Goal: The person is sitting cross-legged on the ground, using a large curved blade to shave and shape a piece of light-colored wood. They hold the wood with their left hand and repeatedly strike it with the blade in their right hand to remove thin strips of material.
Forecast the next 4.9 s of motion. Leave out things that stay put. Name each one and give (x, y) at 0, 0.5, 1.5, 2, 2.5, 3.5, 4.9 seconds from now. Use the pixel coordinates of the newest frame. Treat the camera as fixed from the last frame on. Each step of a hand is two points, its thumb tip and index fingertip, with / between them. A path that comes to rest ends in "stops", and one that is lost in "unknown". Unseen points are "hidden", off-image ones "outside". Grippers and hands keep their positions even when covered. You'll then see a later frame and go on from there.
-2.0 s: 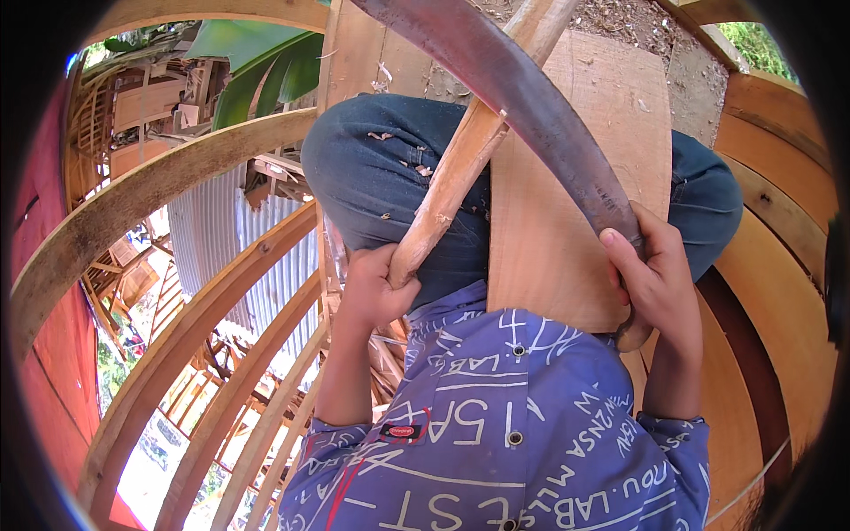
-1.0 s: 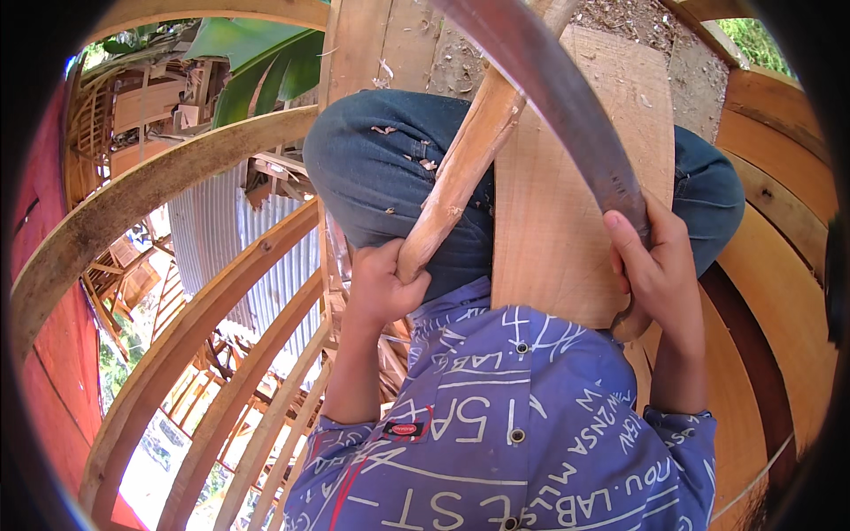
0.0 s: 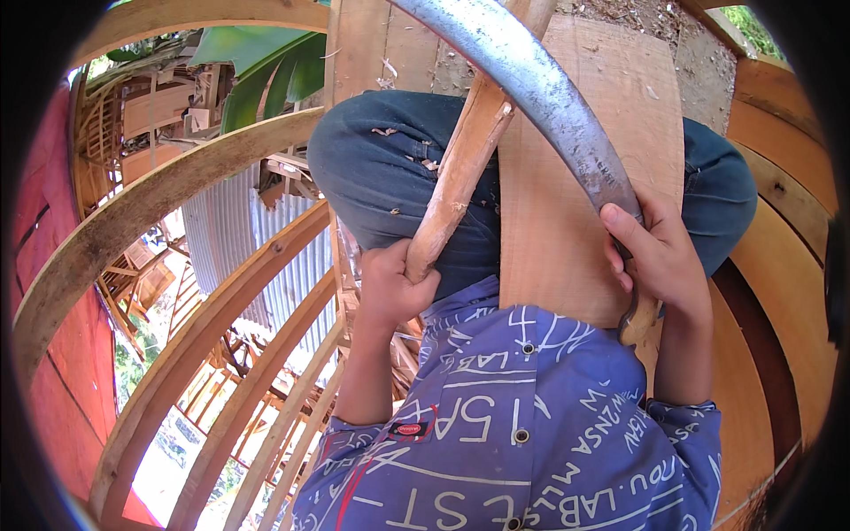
large curved machete: (542, 90) (497, 128) (628, 82) (556, 95) (668, 57) (584, 85) (600, 86)
long light-colored wooden stick: (478, 133) (479, 144) (494, 125) (500, 131) (537, 114) (537, 137) (525, 131)
left hand: (426, 268)/(419, 264) (432, 262)/(422, 259) (441, 256)/(431, 251) (436, 265)/(430, 257) (439, 259)/(437, 249) (436, 271)/(433, 257) (441, 266)/(439, 249)
right hand: (605, 202)/(589, 205) (608, 251)/(619, 256) (635, 199)/(638, 183) (598, 215)/(613, 199) (654, 186)/(669, 172) (627, 222)/(635, 199) (633, 237)/(638, 211)

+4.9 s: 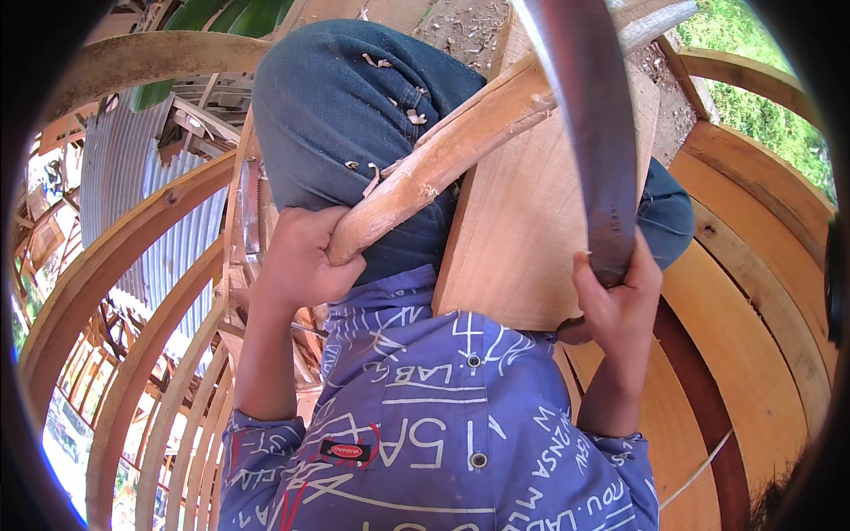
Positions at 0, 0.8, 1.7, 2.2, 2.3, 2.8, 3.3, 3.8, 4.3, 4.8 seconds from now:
large curved machete: (594, 100) (645, 101) (622, 142) (613, 128) (651, 123) (458, 75) (463, 169) (599, 12) outside (631, 12)
long light-colored wooden stick: (489, 119) (499, 116) (447, 93) (451, 98) (449, 84) (432, 124) (467, 136) (440, 117) (417, 128) (449, 129)
left hand: (351, 256)/(351, 235) (354, 255)/(344, 242) (325, 261)/(319, 250) (329, 256)/(321, 250) (330, 255)/(318, 257) (301, 310)/(310, 277) (322, 344)/(316, 331) (315, 311)/(306, 310) (299, 329)/(292, 325) (309, 328)/(292, 322)
right hand: (585, 256)/(595, 231) (607, 232)/(621, 211) (591, 284)/(602, 243) (599, 280)/(613, 242) (615, 265)/(631, 219) (603, 282)/(624, 263) (662, 202)/(677, 217) (681, 192)/(694, 191) (691, 143)/(701, 154) (690, 172)/(696, 170)

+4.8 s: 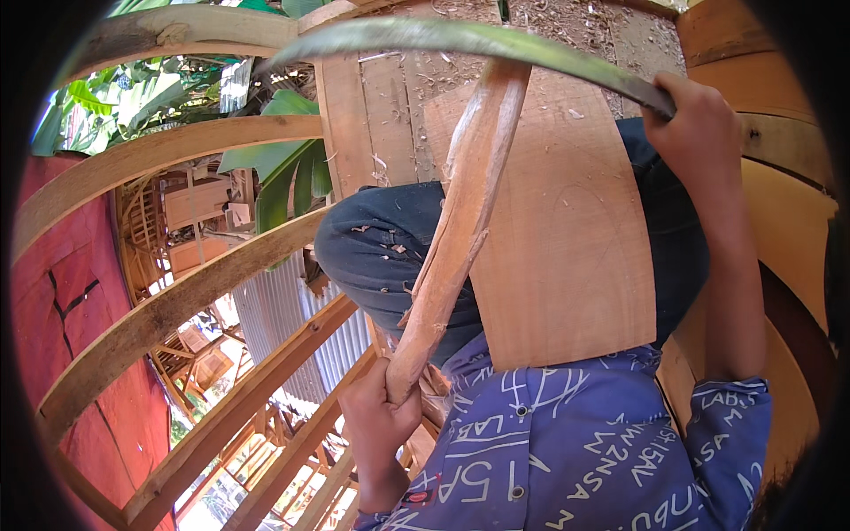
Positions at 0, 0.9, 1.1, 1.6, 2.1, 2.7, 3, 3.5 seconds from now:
large curved machete: (485, 40) outside outside outside (468, 170) hidden (407, 188) outside
long light-colored wooden stick: (462, 219) (493, 187) (513, 164) (504, 176) (576, 202) (465, 186) (497, 192) (484, 193)
left hand: (413, 376)/(402, 374) (435, 374)/(424, 368) (450, 352)/(443, 348) (479, 353)/(486, 334) (522, 363)/(523, 353) (461, 374)/(465, 361) (493, 359)/(493, 342) (476, 387)/(479, 369)
right hand: (650, 110)/(655, 101) (681, 90)/(696, 102) (674, 89)/(699, 123) (666, 126)/(686, 144) (674, 105)/(706, 139) (723, 67)/(741, 98) (622, 120)/(649, 138) (698, 84)/(715, 108)

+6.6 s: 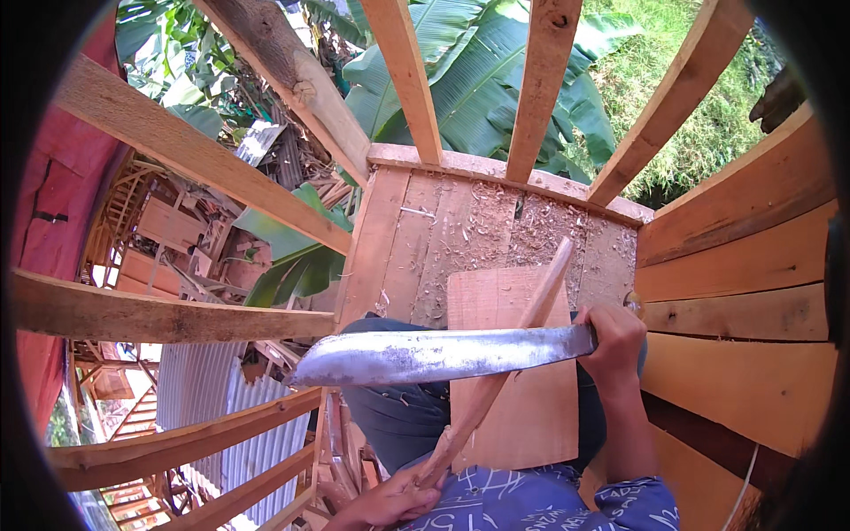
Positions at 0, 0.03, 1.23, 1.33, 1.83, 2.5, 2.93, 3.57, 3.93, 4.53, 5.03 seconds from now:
large curved machete: (452, 354) (449, 357) (576, 179) (469, 266) (445, 376) (442, 320) (567, 212) (540, 161) (450, 266) (477, 205) (543, 157)
long light-colored wooden stick: (494, 376) (495, 376) (452, 366) (478, 367) (481, 391) (475, 371) (447, 376) (423, 337) (489, 302) (493, 282) (493, 325)
left hand: (437, 489)/(436, 484) (437, 490)/(435, 485) (403, 487)/(409, 486) (425, 477)/(432, 476) (428, 491)/(428, 488) (419, 485)/(425, 485) (396, 488)/(406, 489) (413, 458)/(410, 453) (469, 408)/(459, 402) (466, 382)/(441, 370) (472, 396)/(448, 380)
right hand: (582, 313)/(589, 325) (582, 312)/(588, 324) (626, 304)/(631, 316) (585, 324)/(599, 336) (577, 318)/(585, 333) (573, 322)/(584, 334) (617, 301)/(624, 307) (581, 249)/(587, 259) (563, 267)/(569, 273) (562, 272)/(568, 272) (573, 280)/(585, 294)

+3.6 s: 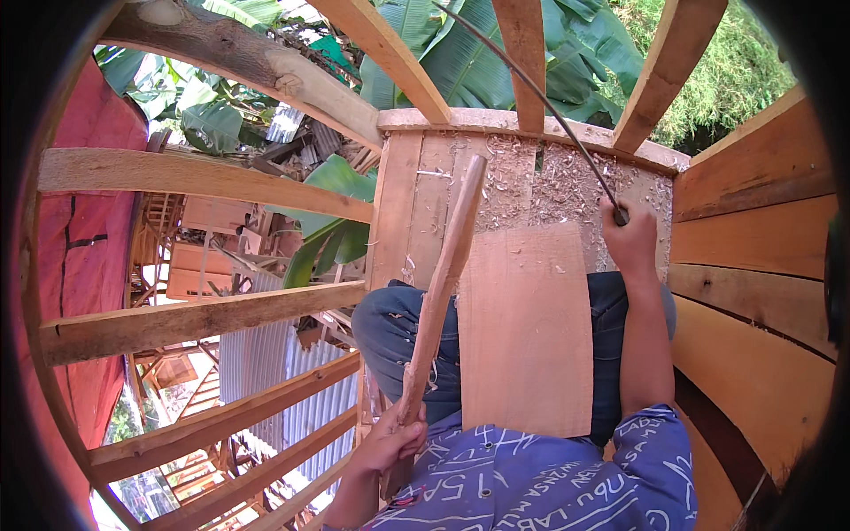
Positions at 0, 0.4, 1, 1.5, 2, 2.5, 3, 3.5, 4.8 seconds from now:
large curved machete: (551, 109) (458, 232) (482, 164) (549, 105) (489, 193) (478, 272) (492, 186) (484, 230) (453, 359)
long light-colored wooden stick: (436, 305) (502, 267) (502, 247) (508, 290) (502, 298) (485, 310) (485, 313) (488, 307) (502, 315)
left hand: (421, 425)/(422, 419) (479, 377)/(471, 370) (476, 351)/(452, 338) (488, 363)/(465, 346) (477, 368)/(464, 353) (457, 377)/(456, 360) (454, 415)/(448, 401) (458, 427)/(449, 413) (452, 429)/(464, 421)
right hand: (606, 204)/(613, 215) (583, 227)/(591, 232) (582, 232)/(590, 232) (594, 240)/(609, 257) (559, 319)/(572, 326) (596, 259)/(608, 272) (613, 253)/(630, 268) (619, 283)/(635, 299) (583, 305)/(597, 318)

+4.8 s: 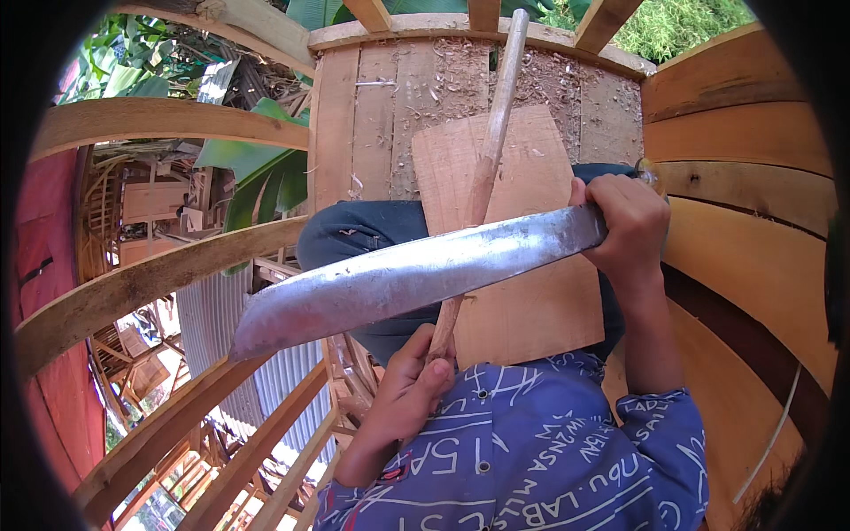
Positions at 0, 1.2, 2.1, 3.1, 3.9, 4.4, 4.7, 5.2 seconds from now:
large curved machete: (425, 272) (415, 180) (476, 124) (424, 276) (437, 268) (523, 114) (436, 246) (612, 98)
long light-colored wooden stick: (478, 206) (473, 227) (432, 226) (476, 216) (492, 218) (421, 232) (481, 209) (430, 211)
left hand: (443, 363)/(452, 351) (454, 359)/(446, 356) (421, 380)/(416, 374) (454, 365)/(437, 345) (458, 366)/(442, 339) (420, 363)/(407, 350) (458, 348)/(441, 330) (426, 348)/(420, 346)
right hand: (576, 185)/(595, 200) (595, 201)/(610, 207) (618, 167)/(628, 175) (582, 215)/(596, 226) (602, 212)/(615, 232) (644, 184)/(654, 195) (591, 215)/(606, 227) (643, 177)/(654, 185)

